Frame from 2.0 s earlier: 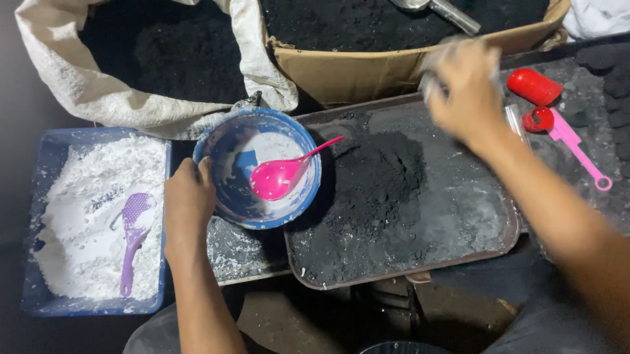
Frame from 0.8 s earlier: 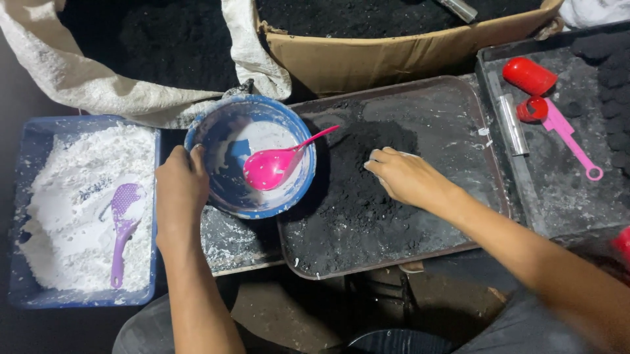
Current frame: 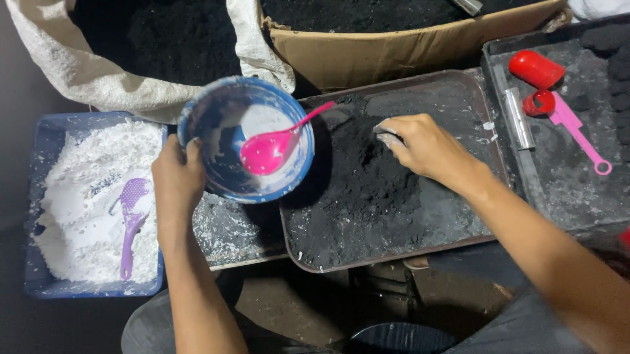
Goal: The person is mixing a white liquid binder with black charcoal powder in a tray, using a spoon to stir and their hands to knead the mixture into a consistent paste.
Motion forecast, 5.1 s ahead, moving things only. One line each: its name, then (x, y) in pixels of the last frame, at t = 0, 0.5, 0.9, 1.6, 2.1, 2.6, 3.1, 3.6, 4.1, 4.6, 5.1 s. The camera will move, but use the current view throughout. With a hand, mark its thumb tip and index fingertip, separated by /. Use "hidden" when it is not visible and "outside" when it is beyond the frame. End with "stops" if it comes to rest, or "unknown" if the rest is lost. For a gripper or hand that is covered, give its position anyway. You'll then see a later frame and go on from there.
blue plastic bowl: (246, 140) (300, 99) (373, 95) (396, 99) (397, 93) (384, 100) (369, 73) (377, 69) (373, 67) (377, 68) (380, 68)
pink plastic spoon: (273, 148) (329, 112) (380, 108) (395, 112) (398, 106) (380, 115) (470, 37) (480, 180) (450, 177) stops
left hand: (197, 140)/(196, 151) (237, 117)/(239, 118) (304, 120)/(301, 129) (317, 119)/(313, 128) (313, 113)/(311, 123) (324, 117)/(320, 137) (297, 116)/(293, 138) (296, 119)/(296, 134) (287, 117)/(293, 132) (288, 120)/(294, 134) (293, 119)/(298, 132)
right hand: (386, 143)/(379, 135) (444, 152)/(432, 145) (433, 129)/(455, 94) (441, 123)/(463, 122) (459, 99)/(492, 107) (433, 100)/(435, 107) (534, 63)/(543, 38) (482, 211)/(478, 208) (458, 203)/(456, 199) stops

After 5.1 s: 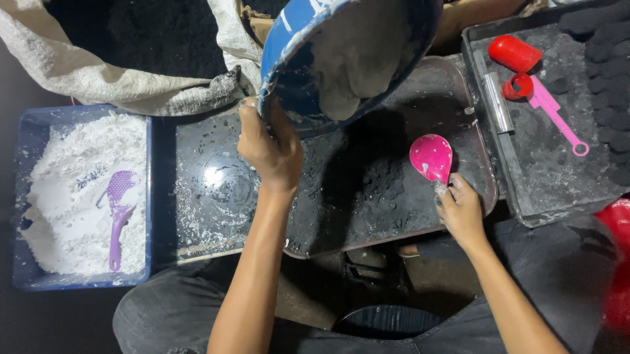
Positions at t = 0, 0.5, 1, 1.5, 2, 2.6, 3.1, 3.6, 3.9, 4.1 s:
blue plastic bowl: (350, 49) (365, 50) (380, 51) (382, 53) (386, 56) (389, 58) stops
left hand: (268, 102)/(274, 115) (278, 101)/(282, 114) (290, 101)/(295, 115) (291, 104)/(295, 117) (293, 105)/(297, 117) (297, 104)/(301, 116) stops

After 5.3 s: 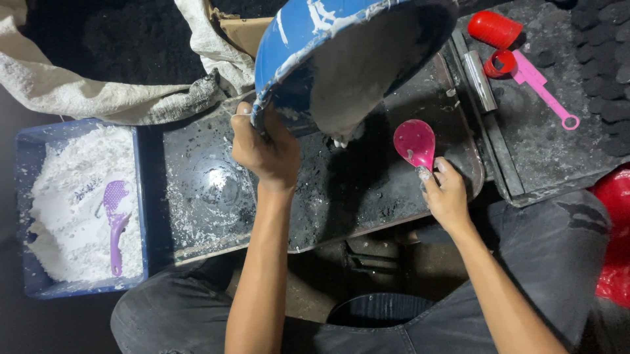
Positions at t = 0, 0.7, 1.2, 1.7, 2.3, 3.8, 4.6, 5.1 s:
blue plastic bowl: (353, 52) (354, 49) (354, 48) (355, 45) (351, 44) (346, 45) (338, 46) (311, 60)
pink plastic spoon: (415, 147) (415, 146) (415, 146) (414, 146) (414, 146) (415, 146) (414, 147) (466, 55)
left hand: (260, 104)/(265, 118) (261, 105)/(266, 120) (263, 106)/(266, 119) (255, 104)/(263, 121) (253, 103)/(259, 124) (253, 100)/(260, 122) (248, 100)/(257, 114) (245, 82)/(249, 91)
right hand: (423, 173)/(421, 170) (423, 173)/(422, 168) (422, 174)/(422, 170) (422, 173)/(421, 171) (423, 173)/(421, 172) (422, 174)/(421, 171) (423, 173)/(422, 170) (489, 88)/(485, 79)

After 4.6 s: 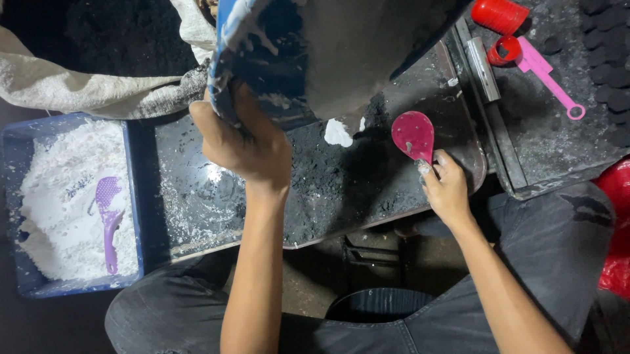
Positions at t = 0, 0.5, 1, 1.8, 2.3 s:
blue plastic bowl: (335, 31) (305, 48) (301, 56) (299, 54) (260, 57)
pink plastic spoon: (414, 140) (471, 42) (409, 55) (313, 77) (282, 79)
left hand: (238, 92)/(248, 107) (234, 73)/(239, 82) (236, 71)/(232, 58) (234, 75)/(241, 80) (199, 82)/(206, 78)
right hand: (424, 166)/(422, 163) (495, 77)/(491, 67) unknown

